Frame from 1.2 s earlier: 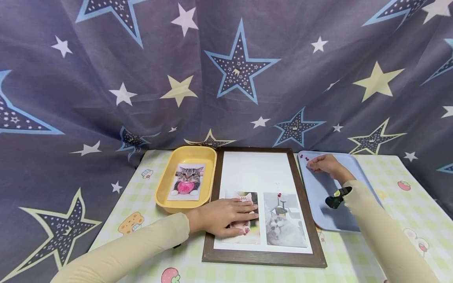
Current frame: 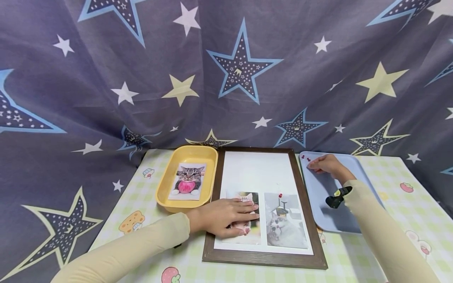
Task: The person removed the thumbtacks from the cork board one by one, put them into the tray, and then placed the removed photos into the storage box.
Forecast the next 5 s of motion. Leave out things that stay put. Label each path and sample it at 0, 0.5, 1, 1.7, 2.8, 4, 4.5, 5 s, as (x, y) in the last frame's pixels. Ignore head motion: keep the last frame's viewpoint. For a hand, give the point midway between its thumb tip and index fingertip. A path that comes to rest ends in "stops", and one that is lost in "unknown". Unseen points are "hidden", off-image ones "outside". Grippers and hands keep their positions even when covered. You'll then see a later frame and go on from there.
right hand: (302, 166) (302, 166) (302, 167) (302, 165) (303, 160) (251, 181) (245, 185) (244, 185)

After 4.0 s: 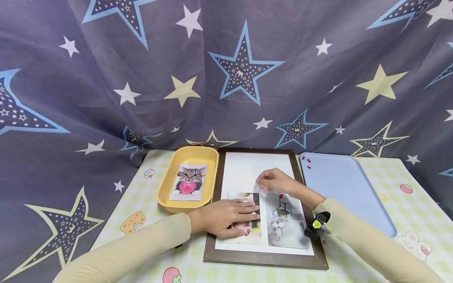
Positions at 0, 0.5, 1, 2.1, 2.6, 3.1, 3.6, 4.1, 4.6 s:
right hand: (251, 182) (246, 185) (245, 186) (245, 189) (244, 190) (247, 191) (249, 195) stops

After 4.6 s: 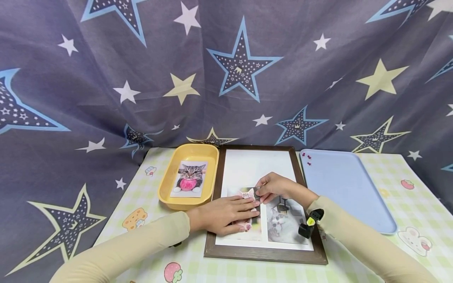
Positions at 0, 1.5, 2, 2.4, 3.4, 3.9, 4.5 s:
white and ginger kitten photo: (243, 213) (243, 210) (244, 206) (244, 202) (244, 190) (241, 185) (231, 173)
left hand: (246, 219) (221, 157) (189, 144) (171, 150) (167, 164) stops
right hand: (250, 194) (251, 189) (253, 184) (255, 180) (256, 171) (253, 167) (247, 156)

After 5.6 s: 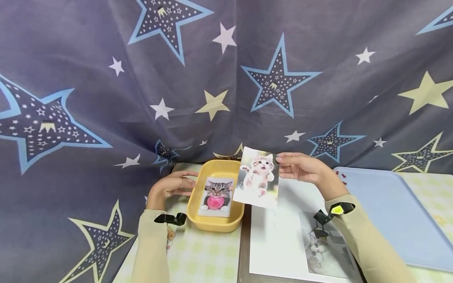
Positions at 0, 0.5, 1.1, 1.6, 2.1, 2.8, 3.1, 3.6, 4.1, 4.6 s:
white and ginger kitten photo: (258, 177) (251, 177) (244, 176) (238, 181) (234, 183) (229, 184) (228, 186) (226, 186) (224, 188) (222, 189)
right hand: (272, 159) (265, 158) (258, 157) (250, 161) (243, 162) (236, 164) (234, 166) (232, 166) (230, 168) (230, 171)

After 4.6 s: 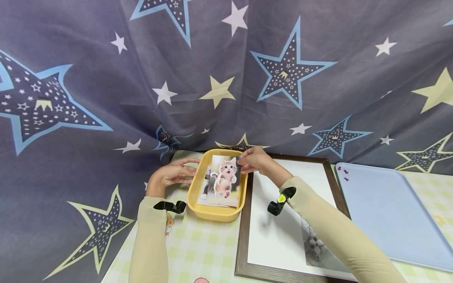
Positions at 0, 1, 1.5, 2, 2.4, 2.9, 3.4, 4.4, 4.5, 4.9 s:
white and ginger kitten photo: (223, 180) (219, 180) (217, 180) (215, 181) (214, 182) stops
right hand: (233, 162) (229, 161) (227, 162) stops

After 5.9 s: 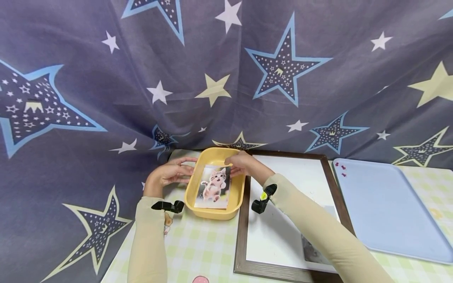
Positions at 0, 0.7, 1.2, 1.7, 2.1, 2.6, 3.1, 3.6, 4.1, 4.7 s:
left hand: (191, 167) (191, 167) (191, 166) (191, 166) (192, 166) (190, 163) (204, 142) (285, 165) (320, 226) (321, 243)
right hand: (224, 160) (223, 160) (221, 160) (225, 158) (249, 156) (291, 164) (310, 179) (313, 185) (311, 197) (310, 205)

